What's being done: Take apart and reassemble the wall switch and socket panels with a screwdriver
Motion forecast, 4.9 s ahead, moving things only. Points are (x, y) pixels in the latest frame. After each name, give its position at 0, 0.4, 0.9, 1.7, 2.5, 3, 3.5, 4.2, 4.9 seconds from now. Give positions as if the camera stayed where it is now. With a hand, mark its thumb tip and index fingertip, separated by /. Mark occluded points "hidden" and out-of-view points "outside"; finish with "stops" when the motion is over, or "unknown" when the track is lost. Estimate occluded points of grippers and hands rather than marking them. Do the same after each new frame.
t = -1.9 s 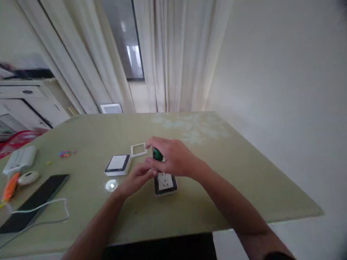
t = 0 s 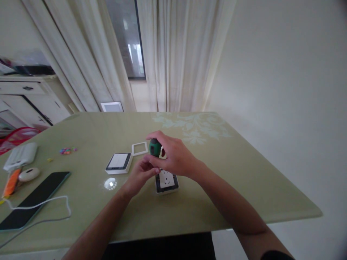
green-handled screwdriver: (156, 149) (188, 131) (186, 142) (187, 152) (180, 152) (183, 157) (187, 160) (182, 173) (192, 163)
dark-edged socket panel: (166, 181) (167, 178) (165, 176) (165, 176) (164, 178) (164, 178) (162, 170) (158, 169) (164, 167)
white socket back box: (167, 190) (169, 186) (168, 185) (167, 184) (166, 188) (165, 186) (166, 176) (162, 175) (167, 173)
left hand: (161, 169)/(158, 166) (170, 194)/(171, 167) (169, 189)/(171, 168) (168, 188)/(169, 167) (166, 190)/(167, 168) (162, 169)/(162, 164) (164, 178)/(165, 158) (161, 177)/(165, 159) (168, 177)/(169, 158)
right hand: (145, 157)/(146, 140) (183, 123)/(192, 113) (189, 139)/(187, 140) (182, 148)/(180, 148) (184, 145)/(182, 146) (184, 143)/(183, 148) (180, 146)/(179, 151) (173, 154)/(168, 157) (186, 148)/(181, 143)

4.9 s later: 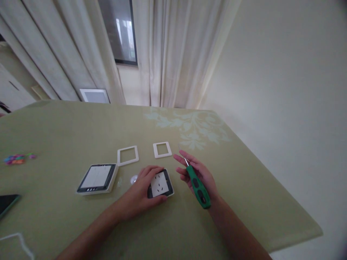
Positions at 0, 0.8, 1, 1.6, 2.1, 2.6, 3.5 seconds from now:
green-handled screwdriver: (196, 182) (197, 163) (197, 165) (193, 169) (191, 163) (202, 171) (193, 177)
dark-edged socket panel: (159, 184) (160, 190) (161, 191) (162, 189) (166, 186) (167, 184) (163, 184)
left hand: (164, 196)/(165, 170) (162, 204)/(164, 174) (162, 203)/(163, 175) (162, 199)/(165, 174) (166, 199)/(167, 171) (167, 195)/(166, 171) (163, 195)/(165, 174)
right hand: (189, 162)/(180, 153) (180, 168)/(177, 183) (178, 172)/(175, 186) (173, 181)/(168, 175) (174, 177)/(170, 169) (176, 175)/(177, 178) (173, 179)/(171, 181)

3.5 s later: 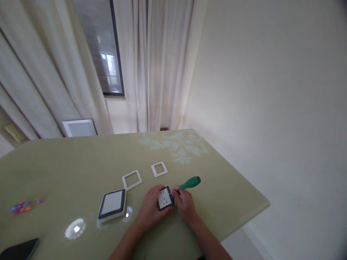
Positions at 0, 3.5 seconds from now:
white socket back box: (168, 203) (167, 212)

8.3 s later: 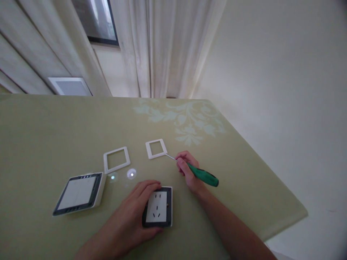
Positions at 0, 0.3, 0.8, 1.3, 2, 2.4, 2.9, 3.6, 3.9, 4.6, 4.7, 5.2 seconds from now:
green-handled screwdriver: (196, 172) (198, 171) (187, 177) (190, 184) (179, 148) (165, 152) (169, 151) (160, 167) (158, 169) (157, 160) (158, 160) (157, 158)
dark-edged socket panel: (158, 207) (154, 205) (154, 197) (153, 194) (151, 186) (151, 185) (151, 185) (150, 185) (149, 184) (151, 192) stops
white socket back box: (161, 213) (158, 211) (167, 194) (159, 199) (153, 195) (153, 193) (153, 193) (152, 193) (151, 194) (153, 209) stops
left hand: (153, 222)/(163, 187) (152, 221)/(156, 186) (157, 208)/(152, 180) (156, 206)/(153, 179) (155, 200)/(152, 168) (156, 198)/(152, 171) (156, 199)/(152, 171) (154, 196)/(151, 170) (155, 196)/(152, 171) (159, 176)/(163, 179) (160, 174)/(161, 176) (163, 174)/(156, 170)
right hand: (178, 158)/(177, 161) (175, 162)/(178, 161) (165, 175)/(163, 172) (169, 174)/(167, 168) (167, 140)/(182, 119) (152, 149)/(155, 141) (156, 146)/(160, 139) (164, 161)/(145, 154) (159, 166)/(143, 160) (144, 169)/(138, 162) (143, 169)/(140, 157) (146, 165)/(141, 152)

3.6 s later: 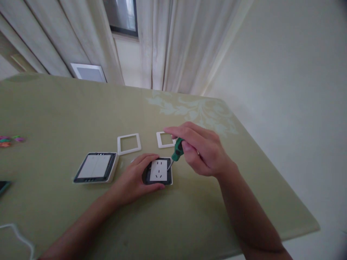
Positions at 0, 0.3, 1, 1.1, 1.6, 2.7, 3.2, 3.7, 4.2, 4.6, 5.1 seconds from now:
green-handled screwdriver: (178, 150) (177, 151) (172, 146) (172, 147) (172, 144) (188, 152) (168, 163) (167, 174) (167, 187) (168, 190) (183, 186)
dark-edged socket panel: (159, 171) (159, 170) (162, 177) (162, 177) (162, 177) (149, 151) (155, 168) (151, 170) (151, 169) (150, 170) (161, 162)
white socket back box: (161, 178) (161, 179) (165, 192) stops
left hand: (162, 183)/(160, 157) (163, 183)/(161, 159) (170, 163)/(172, 167) (171, 162)/(170, 164) (174, 161)/(166, 157) (144, 145)/(153, 136) (144, 158)/(155, 152) (145, 158)/(156, 147) (146, 162)/(155, 149) (143, 164)/(154, 149) (148, 160)/(152, 159)
right hand: (182, 145)/(165, 136) (178, 149)/(164, 141) (164, 149)/(158, 142) (162, 149)/(160, 138) (165, 146)/(162, 133) (185, 146)/(186, 138) (150, 188)/(160, 150) (153, 195)/(159, 161) (149, 195)/(159, 164) (148, 197)/(157, 165) (164, 187)/(176, 156)

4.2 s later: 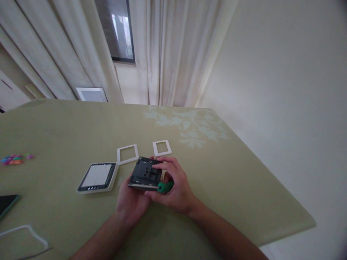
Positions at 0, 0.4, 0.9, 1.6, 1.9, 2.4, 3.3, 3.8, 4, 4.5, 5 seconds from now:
green-handled screwdriver: (160, 188) (162, 190) (174, 185) (193, 157) (193, 156) (191, 159) (183, 148) (184, 151) (178, 159) (192, 144) (193, 151)
dark-edged socket panel: (146, 173) (145, 174) (155, 165) (188, 141) (189, 140) (182, 143) (172, 147) (169, 143) stops
white socket back box: (158, 190) (158, 190) (158, 190) (158, 190) (158, 190) (158, 190) (156, 180) (166, 172) (167, 173) (179, 163) (179, 163)
wall switch panel in its box: (98, 177) (98, 177) (98, 177) (98, 177) (98, 177) (98, 177) (98, 177) (98, 177) (109, 177) (158, 195) (160, 182)
small white square cover frame: (162, 148) (162, 148) (162, 148) (162, 148) (162, 147) (153, 148) stops
left hand: (143, 170)/(151, 157) (140, 171)/(149, 157) (145, 167)/(148, 165) (171, 141)/(169, 139) (166, 141)/(163, 140) (158, 154)/(159, 141) (154, 192)/(157, 166) (123, 165)/(110, 152) (121, 171)/(111, 164) (147, 213)/(158, 179) (158, 199)/(162, 171)
right hand: (145, 196)/(153, 167) (144, 199)/(152, 168) (157, 187)/(167, 159) (189, 142)/(188, 146) (189, 141)/(188, 146) (184, 144)/(184, 149) (175, 148)/(177, 146) (176, 153)/(177, 151) (172, 166)/(174, 160) (193, 148)/(189, 138) (187, 138)/(194, 137)

